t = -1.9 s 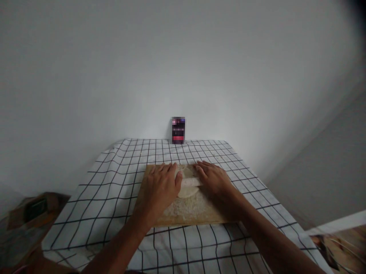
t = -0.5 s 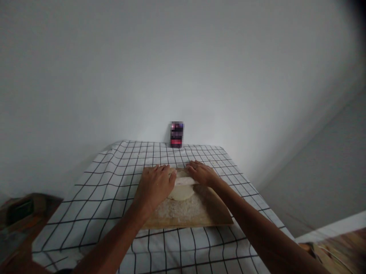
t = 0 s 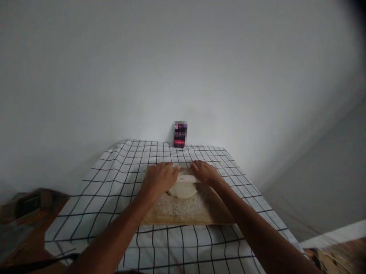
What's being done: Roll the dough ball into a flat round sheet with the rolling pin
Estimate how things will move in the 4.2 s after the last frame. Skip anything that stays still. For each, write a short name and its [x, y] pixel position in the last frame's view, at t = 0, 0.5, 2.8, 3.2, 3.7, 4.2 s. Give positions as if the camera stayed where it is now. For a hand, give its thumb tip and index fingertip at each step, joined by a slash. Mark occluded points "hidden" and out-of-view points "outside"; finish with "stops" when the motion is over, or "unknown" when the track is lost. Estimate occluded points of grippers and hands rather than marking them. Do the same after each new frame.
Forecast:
wooden rolling pin: [185, 179] [187, 185] [185, 177] [184, 188] [183, 172] [184, 175]
left hand: [177, 167]/[173, 169] [180, 178]/[178, 170] [174, 167]/[174, 165] [177, 187]/[178, 174] [178, 155]/[172, 161] [173, 166]/[172, 165]
right hand: [193, 165]/[192, 169] [195, 173]/[192, 173] [196, 169]/[195, 172] [198, 185]/[196, 179] [192, 158]/[194, 163] [197, 165]/[196, 169]

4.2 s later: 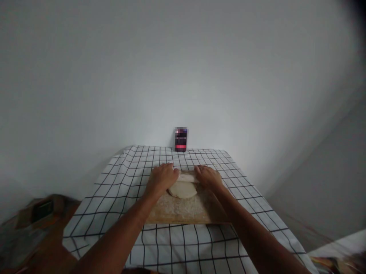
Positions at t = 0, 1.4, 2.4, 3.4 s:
wooden rolling pin: [186, 178] [186, 182] [184, 179] [180, 183]

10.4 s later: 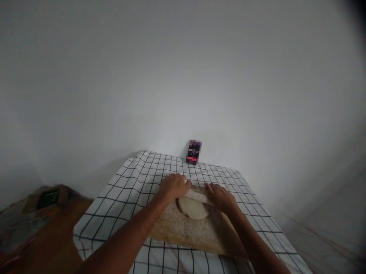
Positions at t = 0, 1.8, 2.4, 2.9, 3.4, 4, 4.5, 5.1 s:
wooden rolling pin: [195, 196] [195, 196] [194, 209] [192, 187] [194, 189] [194, 212] [193, 191] [196, 194]
left hand: [188, 181]/[185, 182] [187, 183]/[186, 182] [185, 201]/[187, 192] [186, 169]/[181, 174] [185, 176]/[183, 179] [184, 214]/[194, 200] [187, 178]/[188, 173] [186, 183]/[187, 178]
right hand: [209, 192]/[204, 187] [206, 190]/[204, 193] [207, 212]/[205, 200] [202, 170]/[203, 170] [203, 179]/[202, 180] [208, 212]/[204, 202] [203, 176]/[201, 178] [209, 187]/[205, 188]

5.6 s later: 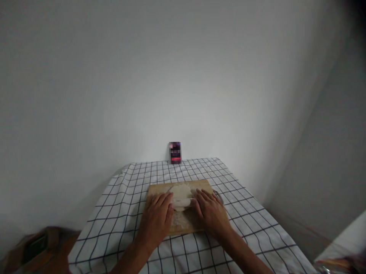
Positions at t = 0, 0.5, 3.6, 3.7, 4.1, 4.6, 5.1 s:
wooden rolling pin: [182, 202] [182, 191] [196, 163] stops
left hand: [171, 204]/[175, 195] [172, 183]/[174, 181] unknown
right hand: [194, 199]/[192, 197] [191, 179]/[192, 185] [199, 167]/[196, 176] stops

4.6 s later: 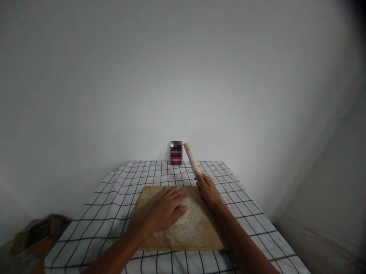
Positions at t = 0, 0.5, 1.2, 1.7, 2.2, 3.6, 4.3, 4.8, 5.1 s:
wooden rolling pin: [194, 167] [194, 166] [187, 173] [173, 215] [173, 201] [177, 198] [180, 194] [179, 198] [180, 206]
round piece of dough: [176, 209] [176, 208] [171, 205] [170, 203] [173, 205] stops
left hand: [187, 208]/[190, 197] [187, 217]/[189, 198] [180, 207]/[184, 200] [161, 201]/[166, 194] [164, 181]/[163, 187] [167, 187]/[168, 187] [172, 180]/[170, 181] [171, 185]/[170, 185] [171, 197]/[172, 189]
right hand: [197, 172]/[195, 181] [197, 173]/[195, 182] [186, 183]/[193, 187] [181, 207]/[196, 218] [184, 183]/[188, 192] [187, 187]/[185, 189] [187, 179]/[186, 182] [189, 187]/[187, 187] [190, 196]/[187, 195]

